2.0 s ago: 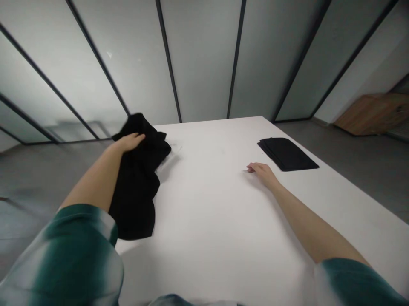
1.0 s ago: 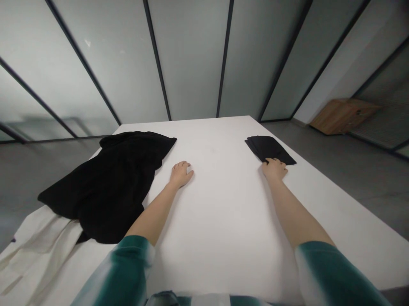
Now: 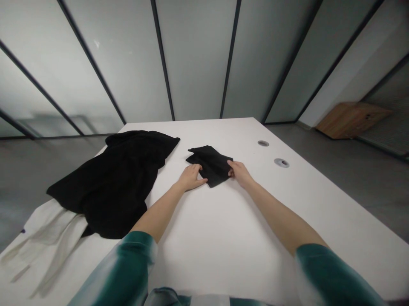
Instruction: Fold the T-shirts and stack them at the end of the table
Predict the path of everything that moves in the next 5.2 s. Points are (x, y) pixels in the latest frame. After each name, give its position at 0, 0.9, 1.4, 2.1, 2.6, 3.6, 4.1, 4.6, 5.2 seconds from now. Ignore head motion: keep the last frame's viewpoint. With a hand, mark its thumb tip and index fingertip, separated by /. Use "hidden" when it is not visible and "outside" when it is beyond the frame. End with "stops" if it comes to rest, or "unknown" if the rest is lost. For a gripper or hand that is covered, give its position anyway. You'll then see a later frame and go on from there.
black Nike T-shirt: (211, 164) (219, 161) (214, 166) (221, 164) (215, 162) (211, 174) (141, 175) (95, 176) (96, 177)
left hand: (206, 179)/(204, 170) (195, 171)/(193, 161) (195, 167)/(200, 165) (200, 167)/(196, 164) (201, 174)/(200, 170) (194, 148)/(193, 147) unknown
right hand: (226, 160)/(228, 168) (218, 175)/(218, 170) (217, 173)/(215, 167) (256, 158)/(255, 159) (237, 164)/(234, 158) (230, 140)/(226, 140) (249, 159)/(248, 162) (245, 164)/(243, 166) (241, 164)/(239, 166)

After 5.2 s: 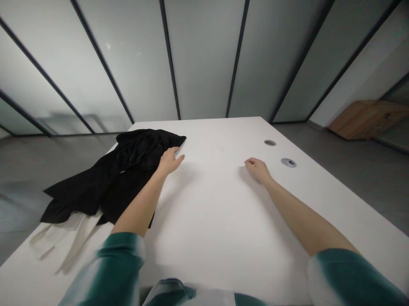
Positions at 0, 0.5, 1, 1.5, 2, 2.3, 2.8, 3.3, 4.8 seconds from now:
left hand: (182, 156)/(179, 149) (196, 169)/(195, 164) (204, 175)/(195, 162) unknown
right hand: (246, 163)/(244, 165) (241, 166)/(238, 164) (225, 175)/(229, 162) stops

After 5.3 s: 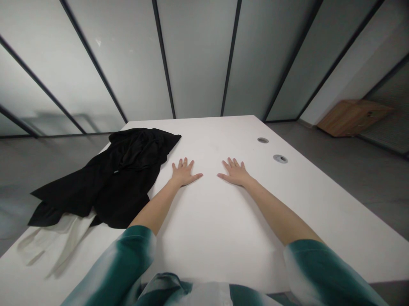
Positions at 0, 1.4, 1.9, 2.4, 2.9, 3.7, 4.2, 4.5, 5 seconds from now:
black Nike T-shirt: (102, 173) (102, 173) (102, 173) (102, 173) (102, 173) (102, 173) (103, 170) (104, 171) (118, 164)

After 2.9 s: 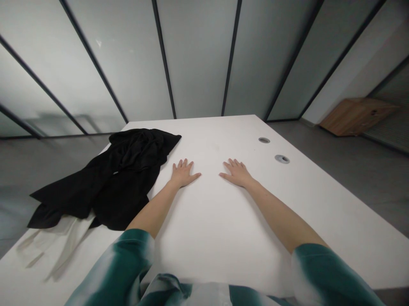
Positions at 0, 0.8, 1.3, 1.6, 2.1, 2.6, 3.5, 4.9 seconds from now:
black Nike T-shirt: (102, 173) (102, 173) (103, 171) (104, 172) (118, 165) (210, 162) (229, 193) (211, 151)
left hand: (200, 174)/(192, 162) (194, 171)/(191, 166) (167, 151)/(166, 143) (159, 156)/(154, 151) (178, 144)/(180, 143) (203, 138)/(205, 135) (184, 179)/(185, 178) (193, 167)/(194, 163)
right hand: (219, 174)/(223, 163) (227, 168)/(226, 167) (227, 168)/(226, 168) (226, 168)/(225, 167) (226, 168)/(225, 167) (230, 169)/(225, 163) (274, 176)/(270, 176) (222, 166)/(223, 161)

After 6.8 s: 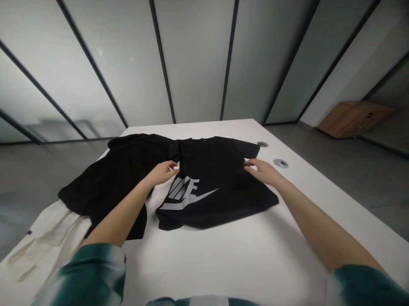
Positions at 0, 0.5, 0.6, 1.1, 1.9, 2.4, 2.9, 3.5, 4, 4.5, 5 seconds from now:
black Nike T-shirt: (214, 180) (211, 175) (211, 176) (211, 174) (210, 175) (212, 178) (212, 180) (215, 193) (213, 196) (215, 207) (218, 212)
left hand: (178, 170)/(177, 167) (187, 167)/(182, 161) (187, 169)/(182, 162) (182, 167)/(180, 168) (182, 166)/(182, 163) (182, 166)/(181, 164) (193, 168)/(187, 160) (196, 174)/(189, 168) (197, 171)/(192, 162) (197, 167)/(191, 162) (198, 173)/(196, 166)
right hand: (245, 167)/(242, 165) (230, 171)/(232, 162) (233, 171)/(233, 162) (250, 191)/(251, 188) (269, 164)/(271, 167) (276, 174)/(276, 171) (228, 173)/(231, 164) (236, 179)/(239, 173) (223, 167)/(226, 159) (224, 175)/(226, 167) (259, 157)/(269, 158)

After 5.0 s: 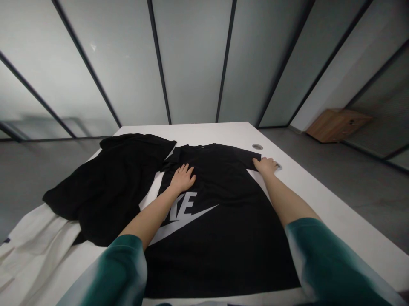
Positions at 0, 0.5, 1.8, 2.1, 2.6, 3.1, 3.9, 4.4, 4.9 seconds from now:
black Nike T-shirt: (214, 214) (214, 212) (213, 214) (212, 214) (212, 212) (211, 208) (208, 209) stops
left hand: (195, 175)/(193, 167) (196, 173)/(194, 165) (196, 173)/(194, 165) (196, 174)/(194, 165) (196, 173)/(194, 165) (194, 169)/(191, 165) (165, 144)/(166, 147) unknown
right hand: (254, 159)/(263, 161) (256, 154)/(260, 148) (239, 160)/(242, 155) (225, 158)/(228, 151) (224, 162)/(228, 157) (219, 172)/(220, 166) stops

